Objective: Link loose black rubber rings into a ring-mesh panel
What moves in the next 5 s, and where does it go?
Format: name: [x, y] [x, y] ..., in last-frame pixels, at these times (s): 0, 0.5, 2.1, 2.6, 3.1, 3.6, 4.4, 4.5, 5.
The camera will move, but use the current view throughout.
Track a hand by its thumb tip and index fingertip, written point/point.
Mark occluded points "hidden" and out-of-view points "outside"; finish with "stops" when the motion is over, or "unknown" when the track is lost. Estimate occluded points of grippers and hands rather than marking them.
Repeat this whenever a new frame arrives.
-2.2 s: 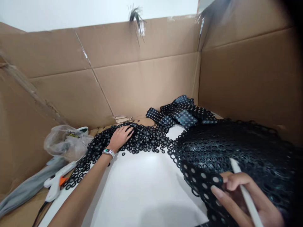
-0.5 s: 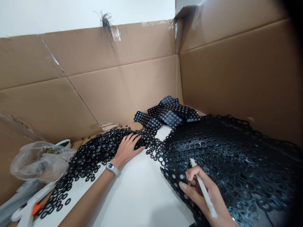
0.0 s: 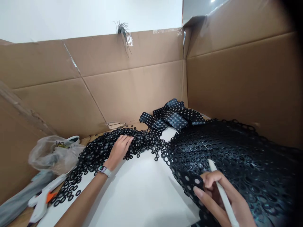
white pen-style craft knife: [223, 192] [197, 180] [174, 193] [119, 195] [121, 198] [126, 189] [123, 198] [124, 199] [124, 195]
black rubber ring strip: [193, 186] outside [132, 202] stops
left hand: [132, 140]/[135, 139] [117, 160]/[141, 175] [95, 206]/[96, 209] [99, 208]/[98, 209] [98, 207]/[98, 210] [97, 208]/[95, 214] [102, 205]/[100, 211] stops
right hand: [196, 191]/[210, 190] [161, 168]/[180, 167] [165, 206]/[160, 200] [106, 199]/[108, 207] [116, 204]/[112, 204] [119, 193]/[115, 197] [116, 199]/[110, 209] [117, 199]/[111, 209] [117, 197]/[110, 205]

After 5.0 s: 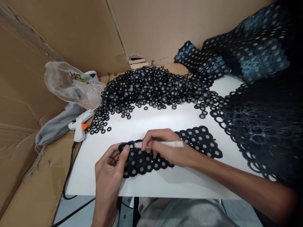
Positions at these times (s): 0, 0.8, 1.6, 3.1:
white pen-style craft knife: [159, 144] [153, 140] [151, 138] [153, 137]
left hand: [130, 146]/[128, 148] [133, 151]/[130, 152] [129, 144]/[120, 145] [118, 146]/[117, 152]
right hand: [150, 144]/[143, 151] [146, 144]/[147, 146] [145, 144]/[149, 144] [141, 145]/[148, 144]

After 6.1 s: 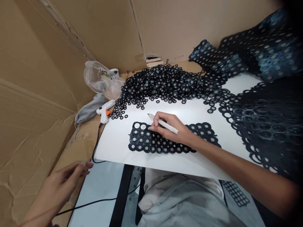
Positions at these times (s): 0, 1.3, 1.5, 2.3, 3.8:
white pen-style craft knife: [163, 124] [165, 136] [164, 137] [163, 128] [159, 131]
left hand: [91, 160]/[92, 167] [141, 136]/[138, 138] [141, 136]/[137, 139] [141, 142]/[138, 138] unknown
right hand: [151, 127]/[157, 127] [151, 132]/[165, 147] [150, 131]/[163, 147] [152, 136]/[157, 130] [154, 137]/[155, 132]

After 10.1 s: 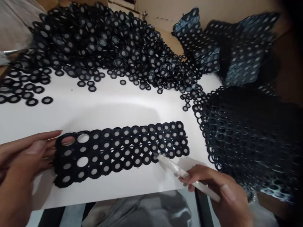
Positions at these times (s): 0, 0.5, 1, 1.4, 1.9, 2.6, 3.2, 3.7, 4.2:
white pen-style craft knife: [188, 177] [220, 176] [247, 181] [227, 214] [169, 147] [161, 162] [161, 166] [172, 162] [170, 164]
black rubber ring strip: hidden hidden [157, 147] [160, 147] [166, 153] stops
right hand: [224, 188]/[191, 185] [246, 176]/[225, 185] [282, 224]/[255, 195] unknown

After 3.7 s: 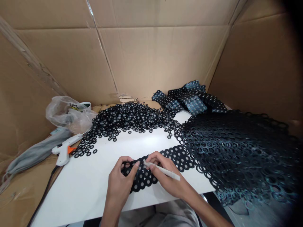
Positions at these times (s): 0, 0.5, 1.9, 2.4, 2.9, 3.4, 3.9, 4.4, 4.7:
white pen-style craft knife: [162, 170] [161, 172] [170, 160] [169, 162] [171, 159] [165, 161] [168, 159] [164, 163] [168, 157]
black rubber ring strip: [159, 166] [158, 166] [155, 171] [152, 171] [146, 171] [144, 173] stops
left hand: [140, 161]/[132, 164] [138, 162]/[132, 166] [139, 167]/[143, 163] [143, 162]/[143, 165] [134, 163]/[137, 163] [140, 160]/[140, 164] [140, 161]/[141, 163] [140, 161]/[141, 164] [140, 161]/[143, 161]
right hand: [151, 165]/[146, 165] [150, 166]/[147, 166] [159, 161]/[156, 162] [157, 164]/[154, 164] [160, 162]/[157, 162] [155, 162]/[149, 163] [155, 162]/[151, 164] [153, 163]/[147, 166] [158, 159]/[152, 159]

